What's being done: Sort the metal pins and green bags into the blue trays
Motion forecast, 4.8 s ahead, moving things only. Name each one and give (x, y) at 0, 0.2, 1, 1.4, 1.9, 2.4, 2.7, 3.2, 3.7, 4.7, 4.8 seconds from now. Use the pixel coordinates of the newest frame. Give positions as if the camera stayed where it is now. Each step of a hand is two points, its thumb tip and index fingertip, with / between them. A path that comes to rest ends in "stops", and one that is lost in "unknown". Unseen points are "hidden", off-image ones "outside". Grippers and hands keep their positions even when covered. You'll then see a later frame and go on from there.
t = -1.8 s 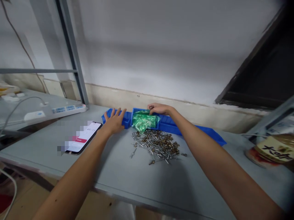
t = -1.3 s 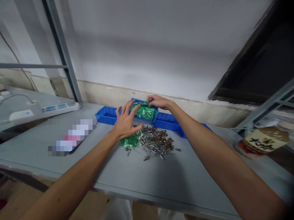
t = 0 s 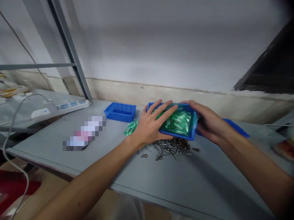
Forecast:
blue plastic tray: (172, 121) (183, 110) (185, 120) (189, 121) (190, 123) (194, 123) (197, 123) (194, 124) (206, 119) (234, 108) (238, 108)
bunch of green plastic bags: (175, 121) (173, 110) (166, 115) (165, 121) (167, 120) (165, 123) (165, 123) (166, 126) (165, 126) (160, 118) (163, 118)
left hand: (178, 138)/(180, 107) (184, 124)/(172, 97) (173, 112)/(170, 107) (167, 111)/(167, 110) (179, 128)/(167, 109) (173, 128)/(164, 111) (171, 128)/(163, 112) (178, 130)/(163, 110) (181, 136)/(170, 111) (166, 125)/(158, 100) (168, 126)/(161, 101)
right hand: (187, 101)/(182, 105) (204, 113)/(193, 101) (182, 125)/(197, 106) (188, 125)/(200, 107) (188, 128)/(202, 107) (193, 130)/(204, 108) (198, 128)/(203, 109) (191, 134)/(203, 107) unknown

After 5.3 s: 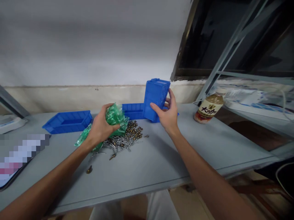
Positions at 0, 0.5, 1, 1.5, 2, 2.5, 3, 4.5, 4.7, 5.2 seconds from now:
blue plastic tray: (156, 100) (152, 100) (151, 101) (148, 104) (148, 103) (148, 103) (148, 103) (155, 98) (153, 100) (150, 103)
bunch of green plastic bags: (116, 120) (118, 123) (116, 125) (120, 132) (121, 133) (121, 134) (120, 137) (115, 140) stops
left hand: (119, 125)/(113, 105) (121, 125)/(119, 109) (124, 126)/(119, 110) (120, 132)/(127, 117) (126, 138)/(130, 123) (130, 146)/(130, 124) (127, 142)/(128, 124) (108, 181)/(110, 139) (117, 166)/(119, 137) (124, 137)/(120, 119)
right hand: (152, 105)/(169, 89) (149, 108)/(167, 87) (148, 110)/(164, 89) (145, 112)/(160, 91) (145, 111)/(161, 90) (146, 112)/(160, 91) (145, 111)/(161, 90) (153, 104)/(170, 87) (153, 104)/(169, 89) (150, 109)/(159, 92)

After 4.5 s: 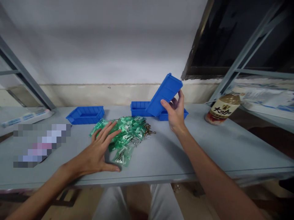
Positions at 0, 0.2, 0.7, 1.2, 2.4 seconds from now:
blue plastic tray: (164, 96) (162, 98) (158, 100) (139, 103) hidden
left hand: (118, 167)/(121, 131) (126, 156)/(128, 130) (133, 130)/(130, 114) (134, 117)/(130, 90) unknown
right hand: (162, 101)/(179, 86) (161, 102)/(178, 87) (158, 106)/(168, 91) (147, 113)/(158, 93) (153, 115)/(158, 103)

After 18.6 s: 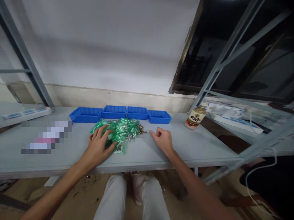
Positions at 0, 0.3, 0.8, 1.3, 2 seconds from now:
left hand: (116, 141)/(114, 134) (118, 145)/(116, 134) (117, 147)/(116, 134) (114, 143)/(114, 133) (121, 114)/(121, 113)
right hand: (151, 131)/(157, 138) (152, 132)/(150, 131) (144, 141)/(142, 132) (149, 137)/(145, 136) (128, 123)/(127, 118)

